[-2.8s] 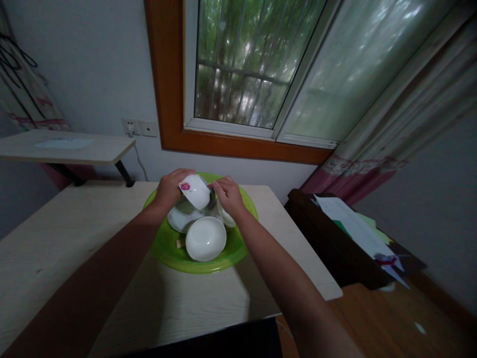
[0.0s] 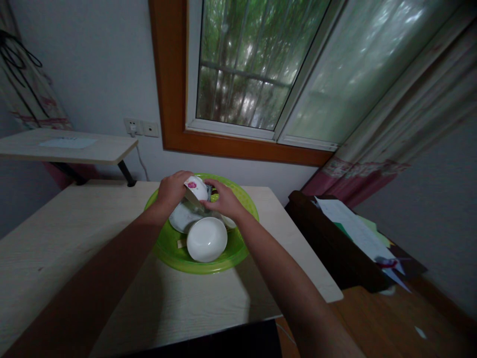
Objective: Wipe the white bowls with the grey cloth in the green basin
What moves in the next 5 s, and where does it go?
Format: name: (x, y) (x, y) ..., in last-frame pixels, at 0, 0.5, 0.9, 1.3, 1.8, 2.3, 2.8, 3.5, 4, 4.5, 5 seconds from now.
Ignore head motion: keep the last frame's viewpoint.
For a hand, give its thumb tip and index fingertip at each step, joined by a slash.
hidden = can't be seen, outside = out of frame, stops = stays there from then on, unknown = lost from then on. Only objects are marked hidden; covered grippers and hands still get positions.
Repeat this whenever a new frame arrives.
white bowl with pink flowers: (196, 191) (197, 191) (197, 190) (198, 187) (199, 189) (201, 189) (201, 189) (205, 184) (209, 181) (201, 179) (198, 179)
grey cloth: (211, 190) (212, 191) (212, 187) (208, 177) hidden hidden hidden hidden hidden hidden (218, 191)
right hand: (202, 203)/(202, 182) (203, 203)/(204, 184) (205, 199)/(206, 180) (209, 188)/(208, 183) (209, 189)/(201, 182) (212, 188)/(204, 183) (213, 188)/(205, 185) (217, 190)/(213, 183) (223, 185)/(217, 178) (210, 187)/(221, 165) (221, 182)/(222, 171)

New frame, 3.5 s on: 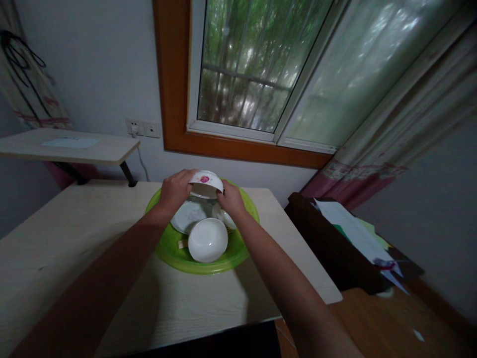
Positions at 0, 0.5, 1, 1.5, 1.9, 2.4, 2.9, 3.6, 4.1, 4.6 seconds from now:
grey cloth: hidden hidden hidden (219, 192) (221, 184) (223, 185) (229, 185) (220, 185) (231, 185) (223, 186)
left hand: (189, 183)/(197, 173) (195, 184)/(196, 179) (190, 185)/(193, 178) (186, 185)/(189, 179) (187, 186)/(189, 177) (189, 184)/(193, 177) (197, 185)/(200, 175) (189, 189)/(193, 183) (198, 186)/(197, 181) (189, 189)/(191, 183)
right hand: (218, 191)/(214, 184) (224, 187)/(218, 179) (211, 189)/(222, 167) (222, 183)/(223, 172) (214, 190)/(216, 174) (215, 190)/(212, 181) (221, 187)/(217, 184) stops

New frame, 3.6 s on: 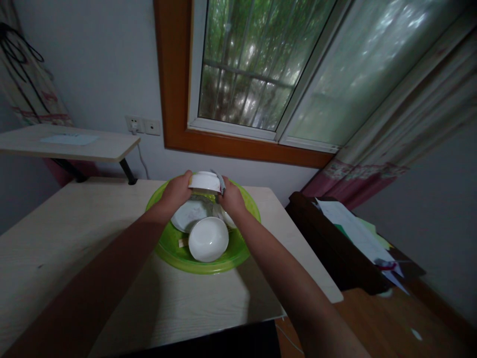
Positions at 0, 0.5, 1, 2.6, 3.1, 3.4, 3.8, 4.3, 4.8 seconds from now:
grey cloth: (221, 183) (232, 183) (224, 184) (230, 183) (226, 182) (231, 184) (225, 182) (232, 181) (223, 181)

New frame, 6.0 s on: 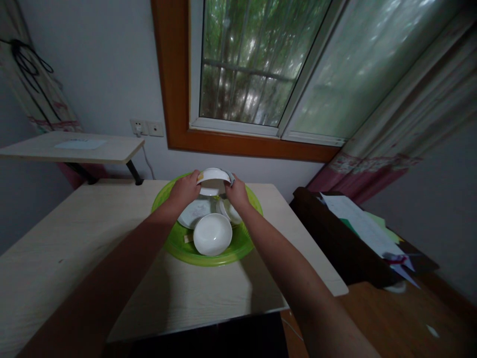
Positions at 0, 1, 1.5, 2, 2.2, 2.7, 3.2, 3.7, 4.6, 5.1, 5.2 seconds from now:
white bowl with pink flowers: (214, 181) (213, 182) (202, 180) (202, 182) (202, 183) (206, 185) stops
grey cloth: (231, 178) (229, 193) (223, 189) (216, 181) (209, 180) (201, 184) (202, 185) (198, 193) (202, 188) stops
left hand: (198, 185)/(200, 178) (203, 178)/(203, 172) (190, 169)/(191, 175) (193, 171)/(193, 176) stops
right hand: (226, 182)/(222, 177) (223, 181)/(223, 180) (229, 174)/(228, 178) (223, 176)/(224, 175) (210, 186)/(209, 184) (198, 203)/(193, 196) (203, 193)/(205, 186) (199, 207)/(197, 203) (197, 204)/(208, 198) (205, 202)/(196, 195) (204, 203)/(195, 193)

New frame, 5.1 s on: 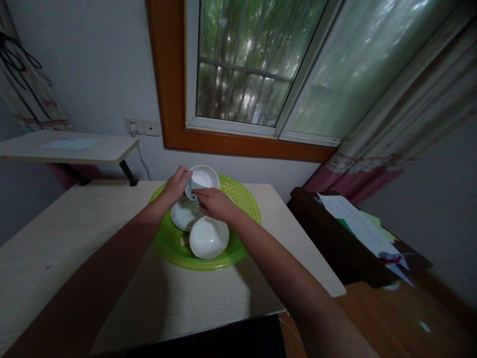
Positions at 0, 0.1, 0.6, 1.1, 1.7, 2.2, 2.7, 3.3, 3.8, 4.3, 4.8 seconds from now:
grey cloth: (192, 189) (195, 189) (201, 183) (197, 186) (198, 183) (204, 182) (199, 190) (202, 184) (206, 181) (199, 189) (196, 188)
right hand: (201, 203)/(192, 196) (200, 204)/(191, 194) (199, 205)/(202, 185) (200, 202)/(203, 195) (198, 205)/(190, 194) (198, 204)/(203, 183) (200, 204)/(201, 199) (192, 213)/(192, 186) (195, 201)/(205, 183) (201, 202)/(203, 198) (191, 214)/(191, 193)

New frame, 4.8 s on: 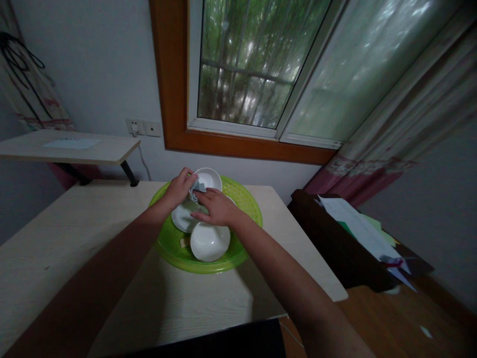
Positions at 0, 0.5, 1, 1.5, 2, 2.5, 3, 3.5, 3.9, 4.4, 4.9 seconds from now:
grey cloth: (197, 189) (203, 187) (206, 182) (203, 188) (198, 195) (194, 197) (201, 189) (196, 195) (195, 193) (195, 190) (203, 185)
right hand: (192, 216)/(192, 195) (197, 199)/(201, 182) (199, 195)/(211, 177) (203, 194)/(206, 188) (195, 205)/(204, 202) (190, 218)/(192, 192) (195, 206)/(202, 186) (199, 207)/(203, 202) (199, 206)/(195, 187) (191, 216)/(190, 192) (191, 213)/(196, 186)

